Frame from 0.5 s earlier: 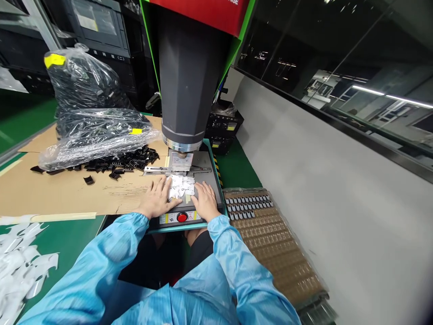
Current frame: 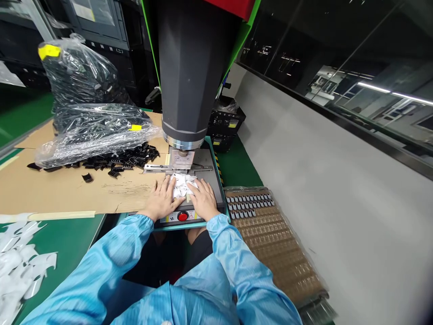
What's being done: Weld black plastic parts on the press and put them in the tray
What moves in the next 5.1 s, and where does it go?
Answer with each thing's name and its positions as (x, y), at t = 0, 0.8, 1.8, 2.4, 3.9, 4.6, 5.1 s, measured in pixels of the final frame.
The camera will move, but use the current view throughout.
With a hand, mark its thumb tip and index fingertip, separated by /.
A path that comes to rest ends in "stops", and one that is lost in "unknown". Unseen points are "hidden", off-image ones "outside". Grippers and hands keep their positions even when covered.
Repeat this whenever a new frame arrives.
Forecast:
left hand: (183, 197)/(174, 178) (186, 197)/(179, 179) (185, 196)/(179, 179) (186, 196)/(179, 179) (186, 197)/(179, 181) (186, 194)/(177, 173) (180, 175)/(174, 163)
right hand: (191, 196)/(188, 184) (189, 185)/(189, 181) (184, 186)/(184, 180) (192, 180)/(191, 180) (184, 175)/(184, 178) (184, 181)/(187, 172) (188, 172)/(190, 164)

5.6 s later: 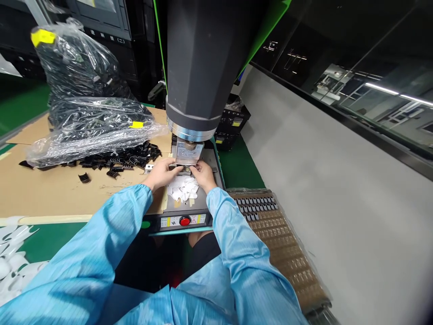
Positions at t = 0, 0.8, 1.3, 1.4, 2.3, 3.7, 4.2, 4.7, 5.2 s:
black and white plastic part: (183, 168) (183, 216) (179, 219) (179, 220) (180, 224) hidden hidden hidden hidden
black and white plastic part: (189, 168) (190, 214) (194, 216) (194, 218) (194, 224) (259, 219) (257, 219) (257, 219) hidden
left hand: (183, 167)/(181, 164) (185, 225)/(181, 212) (178, 220)/(179, 212) (177, 221)/(181, 212) (179, 223)/(183, 214) unknown
right hand: (190, 167)/(190, 164) (188, 220)/(190, 208) (196, 216)/(195, 206) (196, 218)/(194, 208) (193, 229)/(195, 217) (262, 220)/(264, 218) (265, 219)/(265, 215) (262, 213)/(261, 209) (194, 202)/(190, 197)

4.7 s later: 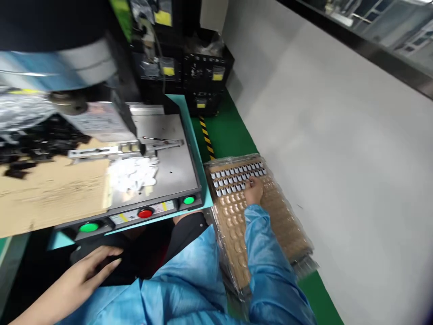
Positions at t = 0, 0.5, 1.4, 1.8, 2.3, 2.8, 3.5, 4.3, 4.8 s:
small white plastic piece: hidden hidden (129, 182) (117, 191) (98, 158) (121, 146) (117, 144) hidden hidden
small white plastic piece: hidden hidden (139, 180) (128, 190) (144, 158) (130, 145) (127, 144) hidden hidden
black plastic part: hidden hidden hidden hidden hidden hidden hidden (35, 184) (15, 182)
right hand: (247, 181)/(246, 177) (150, 187)/(142, 183) (139, 180)/(142, 179) (127, 193)/(139, 189) (149, 157)/(144, 154) (134, 155)/(127, 146) (152, 158)/(152, 147) (110, 168)/(102, 164) (64, 177)/(60, 177)

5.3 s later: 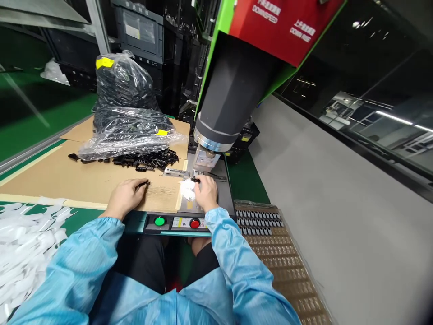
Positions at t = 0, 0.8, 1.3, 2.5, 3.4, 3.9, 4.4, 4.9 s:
black plastic part: (147, 183) (197, 175) (197, 175) (197, 175) (197, 175) (197, 174) (199, 173) (197, 208)
black plastic part: (196, 181) (202, 176) (202, 175) (202, 175) (202, 175) (202, 175) (204, 174) (204, 208)
left hand: (147, 184)/(148, 180) (199, 180)/(197, 173) (159, 219)/(164, 195) (162, 218)/(165, 195) (195, 203)/(191, 185) (197, 180)/(194, 172) (202, 176)/(199, 173) (199, 215)/(196, 205)
right hand: (197, 183)/(194, 179) (202, 182)/(202, 174) (224, 225)/(224, 204) (210, 196)/(209, 188) (196, 199)/(206, 182) (200, 178)/(204, 172) (202, 175)/(203, 172) (201, 213)/(203, 202)

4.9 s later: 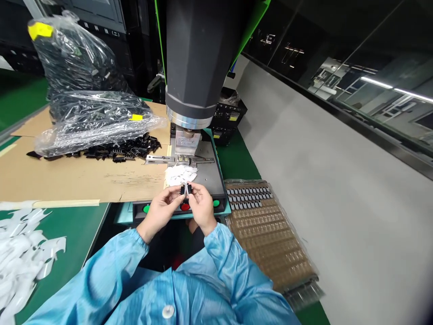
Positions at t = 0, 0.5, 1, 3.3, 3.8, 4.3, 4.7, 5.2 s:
black plastic part: (183, 190) (183, 202) (181, 204) hidden hidden hidden hidden hidden
black plastic part: (190, 189) (191, 201) (194, 204) (268, 205) (264, 206) hidden hidden hidden
left hand: (185, 196)/(183, 187) (187, 207)/(184, 199) (178, 202)/(183, 198) unknown
right hand: (187, 194)/(189, 184) (187, 206)/(190, 196) (196, 203)/(194, 195) (269, 208)/(272, 204) (269, 208)/(269, 204) (244, 187)/(243, 185) (188, 188)/(188, 181) (192, 181)/(189, 180)

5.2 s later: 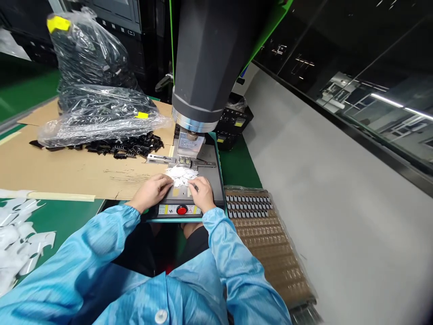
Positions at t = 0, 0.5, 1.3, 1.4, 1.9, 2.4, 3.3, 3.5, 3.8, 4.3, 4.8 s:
small white plastic piece: (173, 181) (176, 180) (183, 161) (183, 160) (183, 159) (183, 159) (183, 159) (183, 159) (183, 159) (183, 159) hidden
small white plastic piece: (188, 181) (198, 178) (188, 161) (187, 162) (189, 160) (189, 160) (189, 160) (189, 160) (189, 160) (189, 160) hidden
black plastic part: hidden hidden hidden hidden hidden hidden (132, 172) (125, 170) (125, 177) (173, 161) (185, 161)
black plastic part: hidden hidden hidden hidden hidden hidden (138, 172) (132, 171) (161, 173) (208, 178) (189, 162)
left hand: (172, 184)/(174, 185) (175, 182)/(173, 183) (181, 164)/(183, 165) (182, 165)/(184, 165) (166, 162)/(167, 157) (136, 158)/(133, 153) (128, 174)/(134, 171) (125, 173)/(128, 169) (125, 178)/(130, 176) (172, 165)/(173, 161) (183, 165)/(184, 161)
right hand: (191, 185)/(187, 183) (201, 180)/(199, 180) (190, 163)/(187, 160) (188, 164)/(187, 160) (196, 170)/(194, 162) (206, 178)/(203, 175) (145, 174)/(137, 167) (137, 172)/(129, 169) (167, 173)/(161, 171) (208, 180)/(206, 175) (187, 164)/(188, 160)

